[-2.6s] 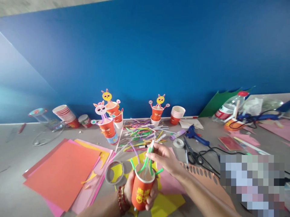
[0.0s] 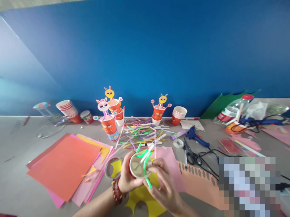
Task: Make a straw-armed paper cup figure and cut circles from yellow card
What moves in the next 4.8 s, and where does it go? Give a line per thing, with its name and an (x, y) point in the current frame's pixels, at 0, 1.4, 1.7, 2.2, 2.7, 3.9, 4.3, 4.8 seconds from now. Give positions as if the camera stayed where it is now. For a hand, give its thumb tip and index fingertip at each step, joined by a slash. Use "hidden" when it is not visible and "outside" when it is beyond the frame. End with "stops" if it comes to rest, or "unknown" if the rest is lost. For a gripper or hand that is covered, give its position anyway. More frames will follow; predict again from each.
red paper cup with green and white straws: (140, 167) (142, 168) (142, 168) (142, 167) (142, 167) (142, 166) (140, 171) (138, 184)
left hand: (145, 181)/(134, 153) (145, 185)/(137, 155) (146, 184)/(138, 155) (146, 183)/(138, 154) (147, 181)/(139, 153) (149, 180)/(140, 153) (131, 165)/(146, 159) (126, 170)/(148, 175)
right hand: (148, 179)/(146, 172) (146, 188)/(149, 177) (146, 188)/(150, 178) (147, 186)/(151, 178) (148, 187)/(151, 175) (148, 183)/(149, 173) (160, 159)/(156, 157) (153, 168)/(154, 170)

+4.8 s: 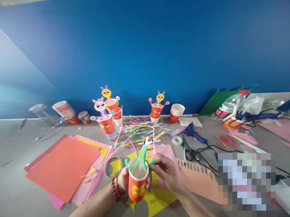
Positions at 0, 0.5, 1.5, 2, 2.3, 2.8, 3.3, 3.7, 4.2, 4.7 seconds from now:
red paper cup with green and white straws: (137, 182) (139, 182) (136, 178) (135, 171) (136, 170) (143, 182) stops
left hand: (125, 169)/(147, 173) (127, 169)/(148, 173) (128, 159)/(150, 168) (126, 154)/(144, 160) (127, 152)/(144, 160) (136, 173)/(150, 165) (136, 172)/(154, 169) (138, 165)/(155, 172) (135, 162)/(153, 166) (136, 165)/(153, 166)
right hand: (152, 166)/(153, 168) (152, 167)/(154, 169) (157, 157)/(151, 157) (154, 158)/(154, 164) (152, 163)/(150, 167) (152, 194)/(141, 161) (148, 186)/(143, 154) (149, 181)/(143, 156) (148, 176)/(144, 157) (148, 180)/(144, 156)

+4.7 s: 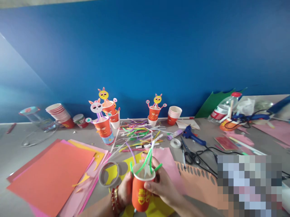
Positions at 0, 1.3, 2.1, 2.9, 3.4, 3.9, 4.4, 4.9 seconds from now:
red paper cup with green and white straws: (143, 190) (143, 190) (142, 189) (141, 188) (137, 165) (139, 166) (139, 167) (128, 164)
left hand: (133, 170)/(152, 171) (133, 172)/(153, 175) (134, 171)/(153, 176) (134, 171)/(151, 176) (139, 178)/(135, 151) (144, 185)/(137, 152) (144, 184)/(137, 151) (120, 150)/(134, 151)
right hand: (147, 185)/(142, 159) (146, 189)/(140, 159) (145, 185)/(139, 166) (147, 190)/(139, 160) (162, 153)/(154, 149) (144, 189)/(140, 149) (144, 189)/(141, 147) (148, 163)/(142, 147)

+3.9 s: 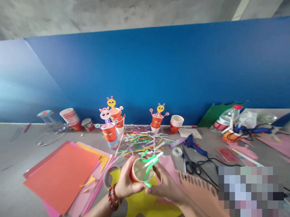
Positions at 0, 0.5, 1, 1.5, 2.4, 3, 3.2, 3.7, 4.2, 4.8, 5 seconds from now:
red paper cup with green and white straws: (142, 171) (142, 172) (132, 169) (138, 185) (139, 187) (140, 188) (140, 189) (139, 187) (140, 187) stops
left hand: (146, 189)/(140, 158) (146, 188)/(141, 157) (124, 155)/(138, 157) (129, 163)/(148, 173) (130, 164)/(150, 175) (132, 167)/(151, 177) (133, 168)/(151, 179) (130, 166)/(150, 177) (131, 168)/(149, 177) (134, 170)/(150, 184) (133, 169)/(150, 183)
right hand: (147, 192)/(143, 155) (147, 192)/(144, 154) (151, 169)/(145, 154) (143, 153)/(146, 153) (147, 150)/(150, 154) (147, 152)/(149, 154) (146, 151)/(148, 154) (146, 151)/(148, 152) (147, 150)/(148, 152) (147, 152)/(150, 154) (146, 151)/(147, 153)

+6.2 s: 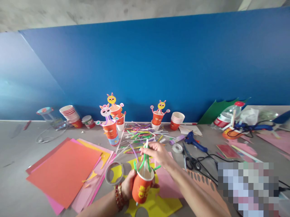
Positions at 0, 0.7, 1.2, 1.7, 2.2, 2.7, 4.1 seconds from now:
red paper cup with green and white straws: (143, 184) (139, 181) (139, 181) (141, 183) (141, 183) (148, 174) (146, 175)
left hand: (136, 166)/(152, 177) (130, 163)/(150, 170) (130, 164)/(149, 171) (131, 165)/(153, 176) (130, 169)/(154, 172) (134, 166)/(147, 154) (147, 175)/(149, 161)
right hand: (140, 148)/(142, 155) (144, 147)/(138, 144) (152, 181)/(143, 154) (144, 198)/(137, 163) (146, 197)/(138, 164) (149, 177)/(145, 150) (168, 150)/(159, 146)

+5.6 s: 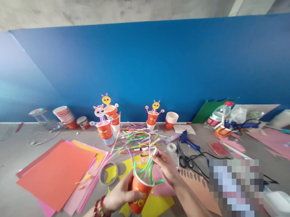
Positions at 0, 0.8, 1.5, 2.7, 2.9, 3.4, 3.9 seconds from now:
red paper cup with green and white straws: (141, 192) (133, 186) (128, 178) (126, 187) (125, 187) (117, 177) (102, 170)
black-handled scissors: (184, 159) (183, 158) (195, 157) (166, 168) (165, 167) (177, 157) (191, 159)
left hand: (143, 196)/(148, 171) (133, 183)/(138, 167) (128, 175)/(133, 164) (128, 182)/(135, 168) (127, 182)/(135, 167) (117, 172)/(122, 157) (103, 162)/(107, 157)
right hand: (151, 155)/(154, 160) (184, 158)/(188, 161) (190, 153)/(190, 156) (160, 169)/(166, 172) (160, 170)/(167, 172) (173, 159)/(178, 161) (189, 161)/(198, 168)

